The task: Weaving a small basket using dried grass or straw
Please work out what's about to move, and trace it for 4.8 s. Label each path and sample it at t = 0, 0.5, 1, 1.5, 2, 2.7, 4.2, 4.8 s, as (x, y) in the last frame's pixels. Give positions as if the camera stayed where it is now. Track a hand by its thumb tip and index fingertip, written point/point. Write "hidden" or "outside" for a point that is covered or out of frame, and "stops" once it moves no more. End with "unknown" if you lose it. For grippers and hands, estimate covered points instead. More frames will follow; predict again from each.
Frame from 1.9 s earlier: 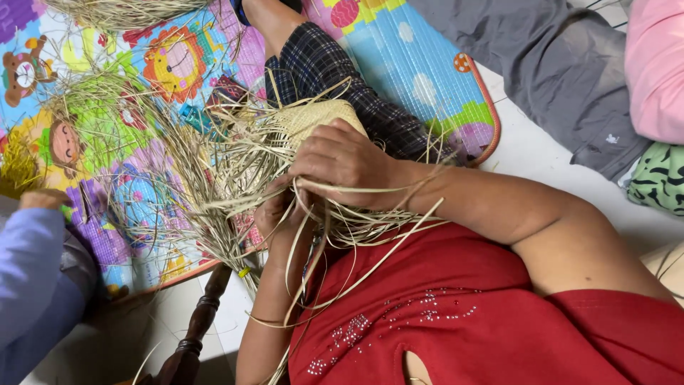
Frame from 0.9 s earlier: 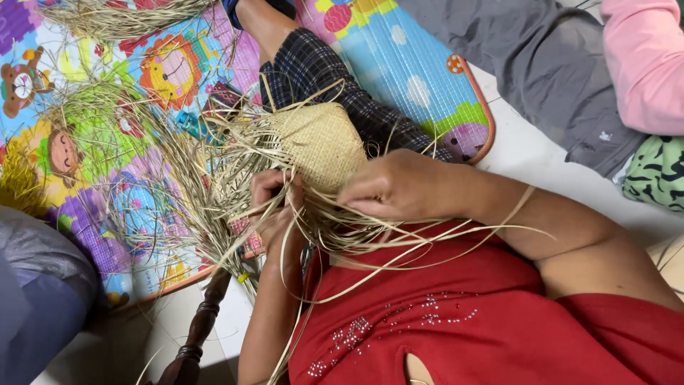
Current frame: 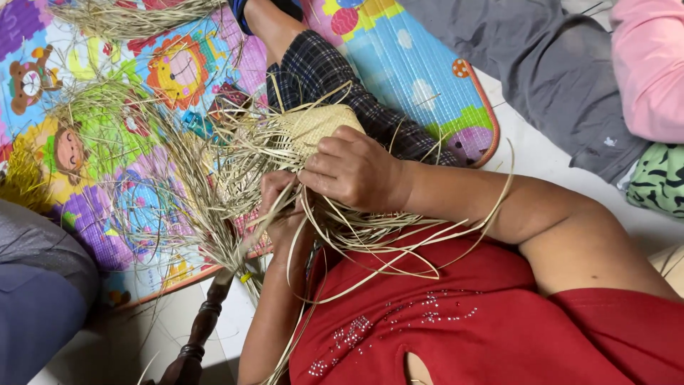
partly woven straw basket: (310, 139) (312, 143) (312, 139) (314, 137) (322, 151) (313, 149) (311, 145) (307, 145)
left hand: (305, 184)/(297, 187) (311, 189)/(297, 186) (301, 186)/(297, 181) (303, 184)/(300, 190) (295, 181)/(295, 183) (281, 201)/(296, 189) (294, 199)/(298, 197) (290, 195)/(298, 200)
right hand: (297, 181)/(303, 176) (305, 196)/(305, 188) (303, 179)/(301, 170) (303, 177)/(303, 177) (286, 233)/(290, 231) (322, 190)/(313, 188) (305, 193)/(298, 192) (308, 191)/(302, 189)

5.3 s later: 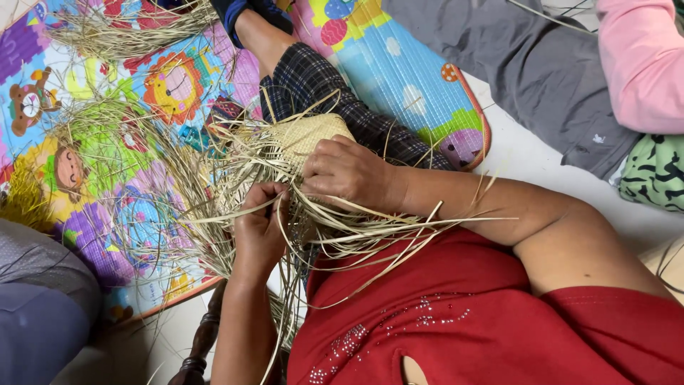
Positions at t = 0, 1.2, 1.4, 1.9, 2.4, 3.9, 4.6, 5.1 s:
partly woven straw basket: (299, 148) (303, 148) (312, 159) stops
left hand: (282, 195)/(289, 197) (288, 195)/(293, 200) (286, 194)/(292, 197) (262, 240)/(266, 240) (258, 289)/(244, 279) (300, 270)/(273, 270) (246, 260)/(230, 246) (286, 202)/(285, 202)
right hand: (300, 187)/(304, 184) (310, 213)/(317, 204) (384, 167)/(393, 157) (498, 128)/(484, 105) (452, 136)/(448, 120) (507, 153)/(513, 153) (490, 154)/(487, 132) (357, 226)/(340, 230)

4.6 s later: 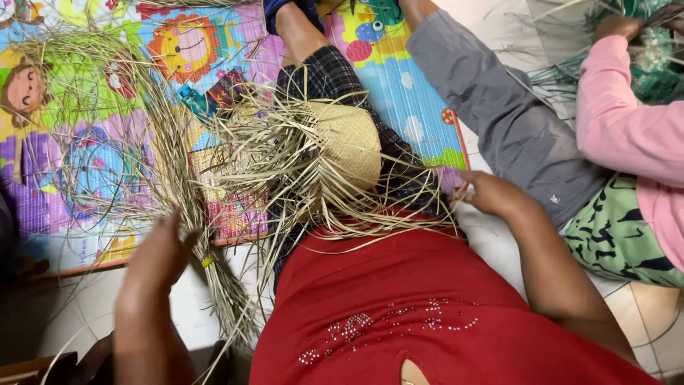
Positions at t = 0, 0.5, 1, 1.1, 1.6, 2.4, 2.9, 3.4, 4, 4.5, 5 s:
partly woven straw basket: (333, 152) (333, 152) (322, 150) (322, 151) (320, 147) (319, 144) (329, 148) (324, 141) (325, 143) (323, 135) (331, 154)
left hand: (201, 237)/(184, 219) (305, 173)/(302, 173) (315, 171)/(310, 172) (312, 170)/(309, 174) (309, 169)/(310, 177) (309, 175)/(309, 173) (317, 174)/(314, 171) stops
right hand: (462, 193)/(461, 176) (392, 202)/(374, 203) (336, 166)/(332, 164) (333, 169)/(331, 166) (328, 158)/(328, 159) (307, 167)/(296, 160) (343, 196)/(344, 201) (322, 176)/(325, 171) (339, 169)/(334, 170) (328, 163)/(317, 154) (544, 211)/(526, 219)

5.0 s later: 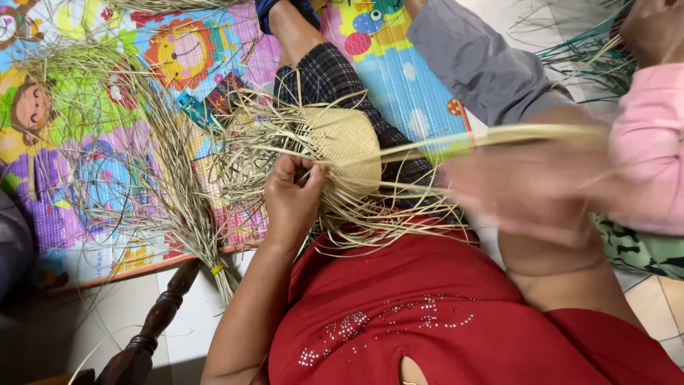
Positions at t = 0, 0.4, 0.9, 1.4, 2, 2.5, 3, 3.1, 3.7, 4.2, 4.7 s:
partly woven straw basket: (331, 152) (330, 150) (326, 132) (329, 151) (328, 128) (325, 140) (318, 138) (317, 137) (319, 130) (322, 134) (324, 136)
left hand: (320, 170)/(313, 170) (315, 168)/(307, 172) (314, 169)/(306, 171) (305, 179)/(299, 175) (297, 170)/(300, 172) (308, 164)/(306, 170) (307, 165)/(304, 166) (308, 165)/(305, 167) (309, 165)/(307, 167) (305, 165)/(303, 170) (303, 168)/(300, 173)
right hand: (546, 206)/(527, 216) (370, 162)/(352, 160) (308, 169)/(317, 170) (269, 241)/(273, 239) (312, 152)/(302, 155) (329, 182)/(328, 182) (339, 167)/(342, 177) (331, 163)/(331, 172) (317, 155)/(306, 146) (327, 163)/(317, 164) (329, 175)/(320, 176)

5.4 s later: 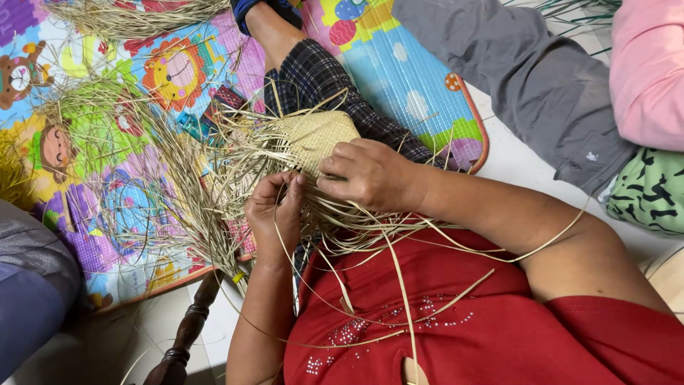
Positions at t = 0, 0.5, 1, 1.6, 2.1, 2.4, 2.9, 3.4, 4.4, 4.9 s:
left hand: (301, 178)/(297, 181) (301, 180)/(296, 183) (302, 178)/(297, 182) (306, 181)/(301, 182) (300, 182)/(296, 186) (283, 179)/(293, 181) (261, 177)/(271, 172) (190, 195)/(197, 187) (258, 208)/(258, 196) (281, 178)/(283, 173)
right hand: (325, 178)/(318, 181) (327, 180)/(322, 181) (290, 160)/(293, 152) (311, 169)/(305, 167) (343, 135)/(335, 116) (333, 176)/(322, 175) (332, 186)/(325, 189) (331, 188)/(325, 191) (328, 193)/(321, 194) (328, 194)/(323, 197)

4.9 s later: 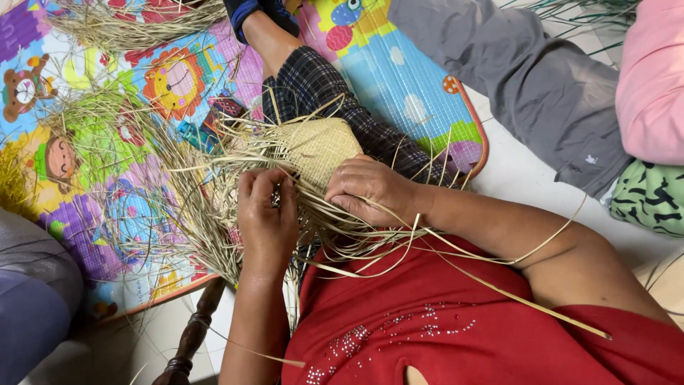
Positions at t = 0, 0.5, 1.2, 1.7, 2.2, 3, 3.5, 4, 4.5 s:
partly woven straw basket: (312, 160) (314, 162) (302, 163) (305, 163) (315, 175) (319, 174) (318, 172) (324, 167) (315, 163)
left hand: (284, 181)/(286, 176) (285, 178)/(283, 173) (291, 179)/(288, 178) (287, 175)/(282, 172) (288, 179)/(248, 144) (289, 183)/(258, 148) (295, 182)/(283, 171) (301, 199)/(290, 188) (307, 189)/(305, 184)
right hand: (331, 198)/(326, 201) (330, 155)/(319, 157) (312, 173)/(318, 173) (334, 186)/(332, 188) (278, 157)/(286, 146) (287, 140)/(307, 140) (452, 38)/(461, 42) (648, 52)/(658, 43) (321, 192)/(318, 185)

